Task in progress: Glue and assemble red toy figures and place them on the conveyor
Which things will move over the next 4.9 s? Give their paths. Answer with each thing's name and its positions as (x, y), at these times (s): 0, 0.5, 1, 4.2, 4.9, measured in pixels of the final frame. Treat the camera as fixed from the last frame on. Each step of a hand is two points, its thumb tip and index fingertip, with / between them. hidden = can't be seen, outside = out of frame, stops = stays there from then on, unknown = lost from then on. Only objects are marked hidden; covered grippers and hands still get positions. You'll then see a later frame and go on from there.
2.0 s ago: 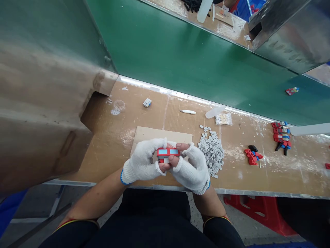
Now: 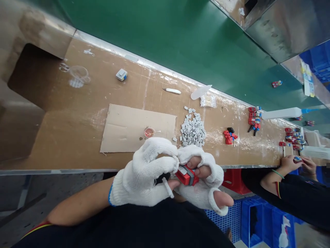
red toy figure body with grey stripe: (187, 176) (180, 180) (178, 178) (173, 183) (176, 184)
left hand: (174, 175)/(173, 173) (173, 176)/(171, 175) (171, 176)/(171, 174) (166, 179)/(167, 182) (171, 179)/(169, 179)
right hand: (223, 208)/(193, 175) (214, 207)/(185, 182) (205, 200)/(181, 181) (195, 192)/(174, 182) (203, 197)/(183, 190)

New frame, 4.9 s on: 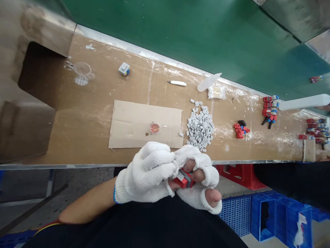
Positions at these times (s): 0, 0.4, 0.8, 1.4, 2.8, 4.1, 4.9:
red toy figure body with grey stripe: (184, 180) (172, 185) (177, 176) (175, 174) (174, 174) (175, 173) (174, 171)
left hand: (179, 175)/(176, 175) (166, 178)/(161, 185) (160, 168)/(155, 184) (162, 166)/(164, 177) (163, 166)/(160, 179) (161, 166)/(159, 179) (161, 163)/(158, 177)
right hand: (214, 195)/(191, 186) (195, 203)/(174, 189) (201, 178)/(183, 178) (192, 175)/(176, 176) (188, 180)/(176, 177) (192, 171)/(176, 171) (190, 167)/(177, 169)

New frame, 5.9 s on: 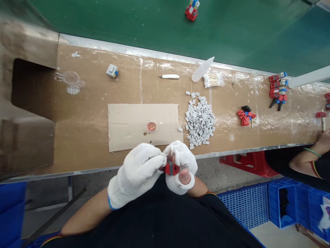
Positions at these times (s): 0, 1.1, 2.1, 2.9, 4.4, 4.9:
red toy figure body with grey stripe: (171, 168) (98, 138) (129, 106) (127, 105) (126, 104) (129, 103)
left hand: (155, 158)/(162, 169) (103, 150)/(94, 135) (133, 112)/(130, 104) (133, 111)/(125, 104) (132, 110)/(127, 103) (132, 112)/(129, 102)

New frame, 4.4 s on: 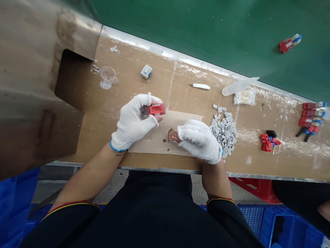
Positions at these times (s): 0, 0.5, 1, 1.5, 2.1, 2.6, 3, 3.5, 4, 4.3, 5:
red toy figure body with grey stripe: (156, 110) (159, 109) (170, 126) (171, 129) (171, 131) (171, 131) (169, 130) (167, 127) (169, 128) (169, 127) (169, 132)
wooden cotton swab: (177, 136) (182, 135) (192, 134) (185, 132) (184, 133) (186, 131) (188, 129) (186, 130) (183, 134) (187, 131) (186, 130)
left hand: (160, 117)/(157, 109) (159, 118)/(159, 108) (168, 133)/(173, 120) (167, 135)/(176, 123) (169, 138)/(177, 125) (172, 139)/(177, 126) (174, 136)/(173, 131) (172, 132)/(171, 128) (170, 133)/(172, 131) (170, 134)/(172, 131) (176, 136)/(173, 133)
right hand: (176, 136)/(179, 143) (182, 133)/(188, 139) (205, 134)/(207, 137) (191, 131)/(198, 139) (190, 132)/(197, 140) (187, 130)/(198, 141) (189, 126)/(199, 140) (186, 129)/(194, 140) (183, 133)/(194, 144) (188, 129)/(198, 139) (183, 129)/(192, 140)

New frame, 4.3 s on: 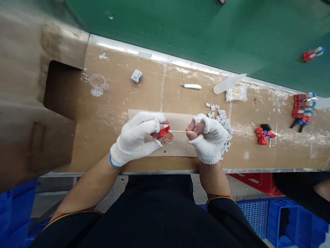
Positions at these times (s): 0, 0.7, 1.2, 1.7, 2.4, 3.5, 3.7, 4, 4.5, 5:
red toy figure body with grey stripe: (161, 130) (162, 134) (162, 133) (163, 135) stops
wooden cotton swab: (178, 132) (177, 131) (177, 132) (177, 133) (180, 135) (179, 135) (180, 134) (182, 133) (178, 141) (175, 140)
left hand: (164, 136)/(164, 133) (169, 137)/(166, 134) (166, 135)/(167, 136) (168, 138)/(166, 135) (171, 137)/(167, 134) (169, 142)/(165, 135) (168, 141)/(164, 135) stops
right hand: (179, 129)/(191, 139) (175, 130)/(185, 140) (171, 131)/(184, 140) (171, 134)/(183, 143) (180, 135)/(193, 145) (179, 132)/(192, 146) (180, 132)/(193, 145) (182, 133)/(194, 143) (178, 139)/(196, 150) (172, 139)/(190, 150)

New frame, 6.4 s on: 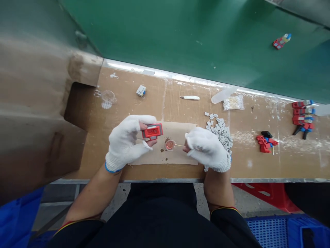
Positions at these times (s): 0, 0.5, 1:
red toy figure body with grey stripe: (152, 131) (125, 109) (125, 106)
left hand: (157, 138)/(148, 131) (131, 115)/(113, 106) (131, 114)/(114, 103)
right hand: (183, 145)/(192, 154) (193, 144)/(193, 143) (173, 108)/(163, 107)

